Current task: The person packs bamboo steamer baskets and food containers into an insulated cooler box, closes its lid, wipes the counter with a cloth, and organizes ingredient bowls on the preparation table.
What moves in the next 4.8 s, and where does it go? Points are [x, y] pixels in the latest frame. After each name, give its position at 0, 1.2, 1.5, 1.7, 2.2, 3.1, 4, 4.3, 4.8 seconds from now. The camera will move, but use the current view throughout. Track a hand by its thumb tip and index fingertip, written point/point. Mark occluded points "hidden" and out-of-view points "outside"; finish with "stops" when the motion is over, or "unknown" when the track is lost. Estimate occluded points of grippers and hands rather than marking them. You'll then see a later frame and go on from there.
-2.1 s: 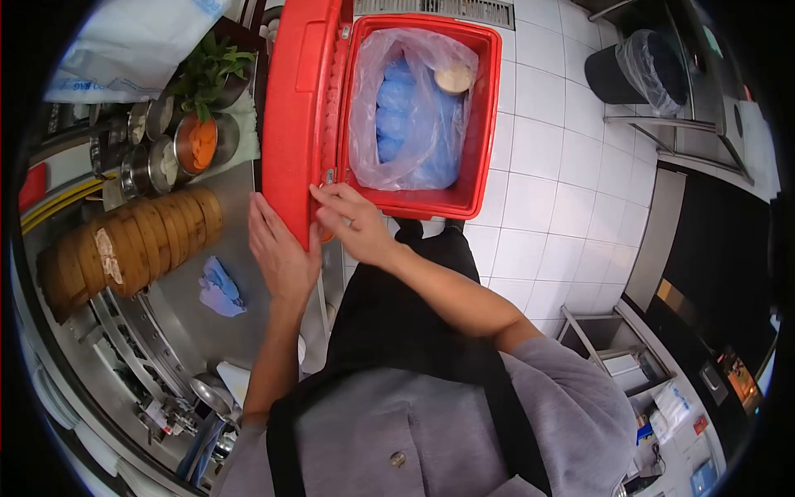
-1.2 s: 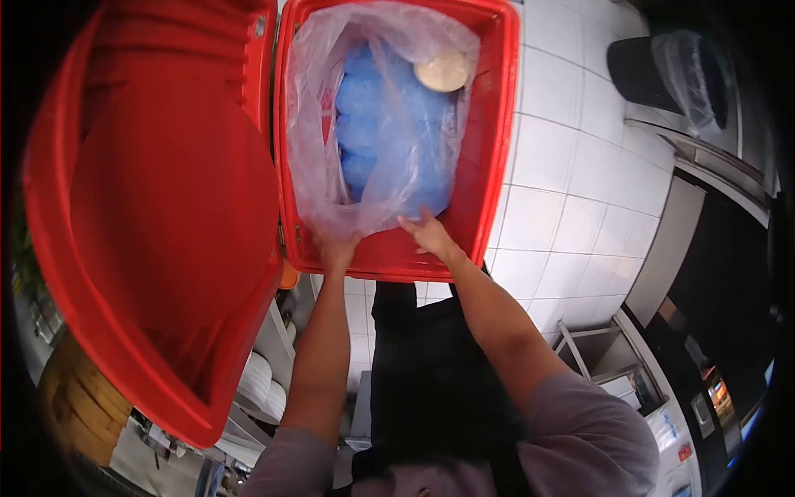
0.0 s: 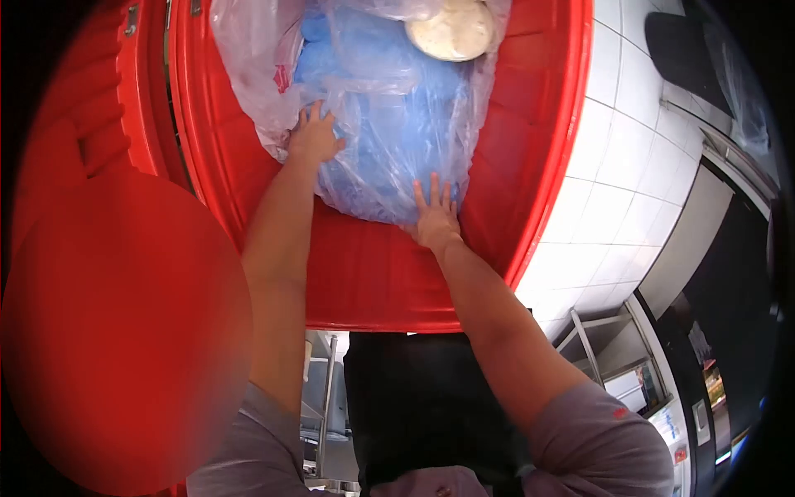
clear plastic bag of blue ice packs: [366, 99] [379, 87] stops
bamboo steamer stack with pink dumplings: [116, 493] [116, 493] outside [109, 481] [118, 496] outside [306, 258] [313, 256] [293, 278]
left hand: [342, 142]/[330, 113] outside unknown

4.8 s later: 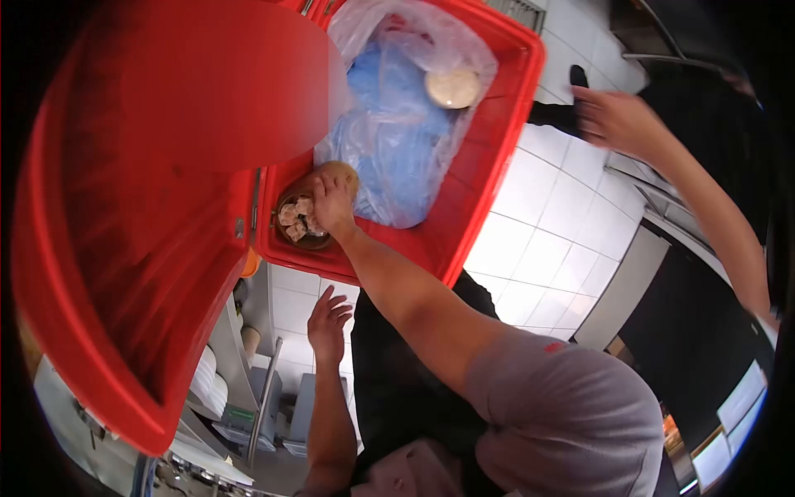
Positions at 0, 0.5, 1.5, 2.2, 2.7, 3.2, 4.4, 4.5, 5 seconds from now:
tall bamboo steamer stack with white dumplings: hidden hidden hidden hidden outside [410, 313] [386, 229] [385, 228] [373, 228]
left hand: [326, 304]/[333, 289] [294, 455]/[294, 435] unknown
right hand: [318, 184]/[325, 174] [443, 161]/[443, 165] unknown

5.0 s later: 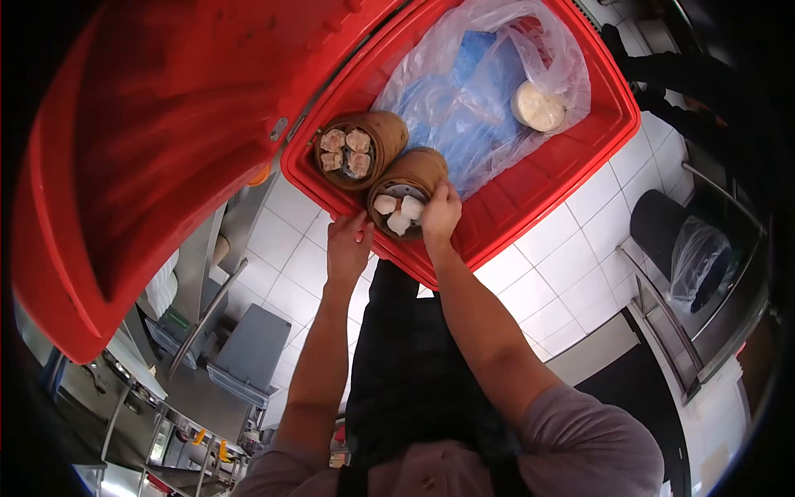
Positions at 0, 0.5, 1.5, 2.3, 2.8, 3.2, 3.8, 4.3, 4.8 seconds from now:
short bamboo steamer stack with white dumplings: hidden hidden hidden hidden outside [447, 149] [417, 100] [412, 94] [412, 96]
left hand: [369, 226]/[362, 211] [374, 209]/[368, 213] unknown

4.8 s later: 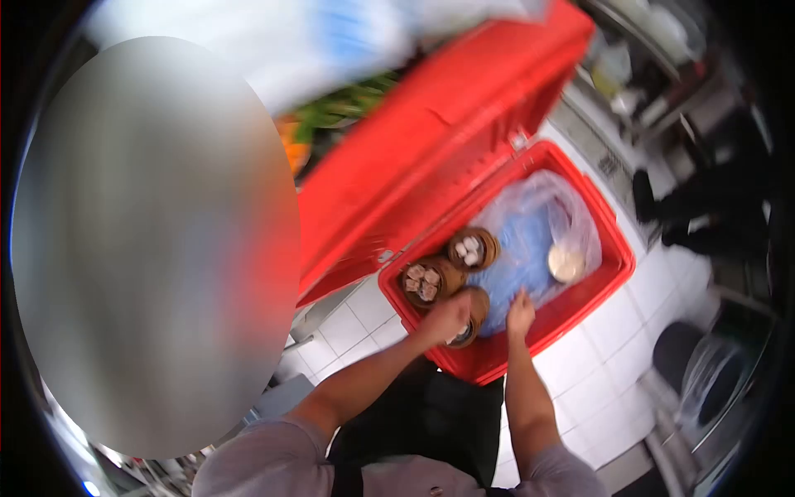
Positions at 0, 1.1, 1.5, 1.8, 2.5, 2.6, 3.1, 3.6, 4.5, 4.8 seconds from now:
clear lidded tub of yellow liquid: hidden [209, 140] [174, 104] [194, 79] [188, 96] [176, 109] [136, 257] [455, 399] [503, 300] [502, 303]
stacked clear food tubs: [210, 85] [210, 85] [210, 85] [210, 85] [208, 106] [199, 117] [190, 264] [353, 275] [511, 280] [508, 283]
left hand: [465, 309]/[471, 299] [193, 150]/[199, 150] [163, 121]/[173, 119] [181, 96]/[191, 94] [199, 122]/[201, 118] [186, 135]/[189, 131] [144, 287]/[149, 268] [425, 379]/[425, 364] [485, 288]/[492, 282] [500, 291]/[493, 287]
right hand: [520, 288]/[517, 291] [238, 243]/[237, 231] [239, 241]/[236, 230] [240, 240]/[238, 229] [241, 241]/[238, 231] [240, 241]/[238, 231] [184, 335]/[211, 301] [510, 417]/[516, 369] [522, 294]/[530, 289] [522, 295]/[533, 299]

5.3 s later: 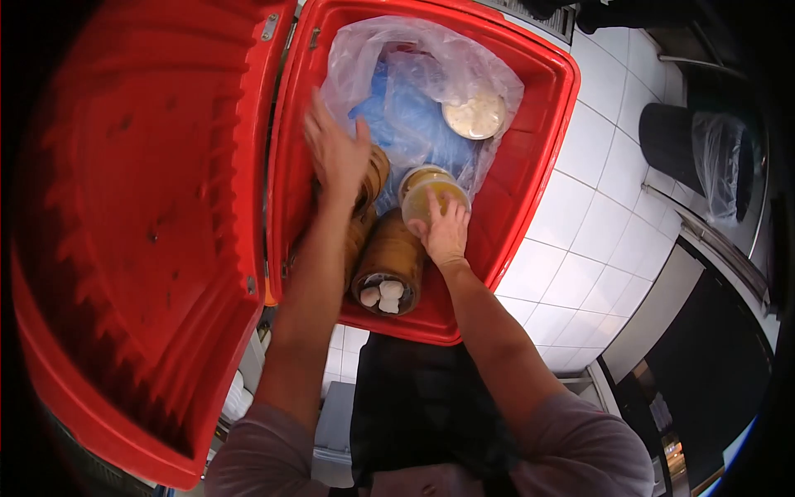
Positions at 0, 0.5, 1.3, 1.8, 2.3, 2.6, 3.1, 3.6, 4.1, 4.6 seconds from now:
red cooler lid: [143, 224] [143, 224] [143, 224] [143, 224] [143, 224] [143, 224] [143, 224] [137, 240] [137, 225] [310, 188]
clear plastic bag of blue ice packs: [420, 102] [425, 120] [420, 140] stops
small steel bowl of meat: [82, 348] [82, 348] [82, 348] [82, 348] [83, 347] [80, 381] outside [447, 244] [444, 220] [387, 439]
left hand: [359, 116]/[328, 95] [401, 132]/[397, 126] outside [91, 374]/[97, 360] [91, 347]/[96, 346] [96, 400]/[94, 391] outside [141, 459]/[94, 439] [142, 461]/[96, 440] outside
right hand: [416, 221]/[431, 189] [420, 220]/[434, 197] [477, 312]/[484, 290] [421, 418]/[432, 409] [360, 433]/[361, 423] outside outside [457, 271]/[462, 261] [452, 248]/[453, 247] [419, 472]/[376, 421]

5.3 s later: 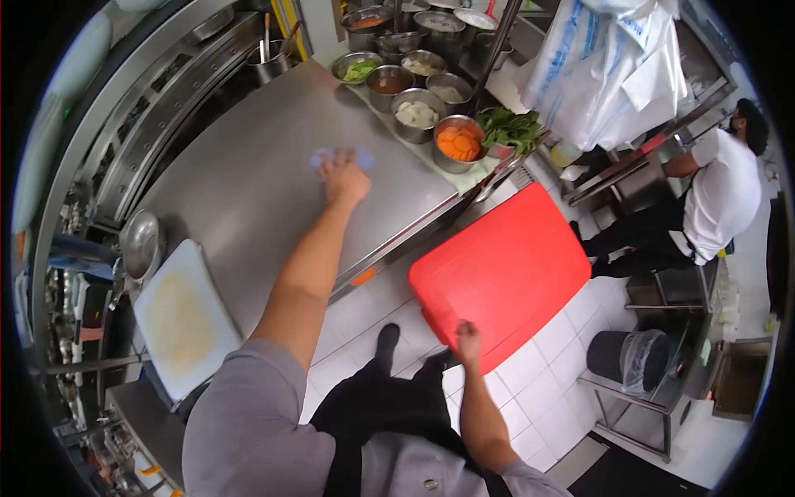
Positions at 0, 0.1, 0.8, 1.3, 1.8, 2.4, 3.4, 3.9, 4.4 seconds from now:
blue cleaning cloth: [342, 160] [384, 181] [315, 240] [330, 222] stops
left hand: [363, 178]/[358, 159] [393, 200]/[402, 182] [327, 243]/[312, 220] [361, 378]/[345, 350] [241, 484]/[209, 483] outside outside outside outside
right hand: [462, 322]/[460, 322] [440, 319]/[440, 317] [407, 333]/[407, 327] [457, 412]/[470, 391] [557, 443]/[582, 445] outside [633, 478]/[648, 481] [646, 435]/[667, 456] [516, 289]/[566, 248]

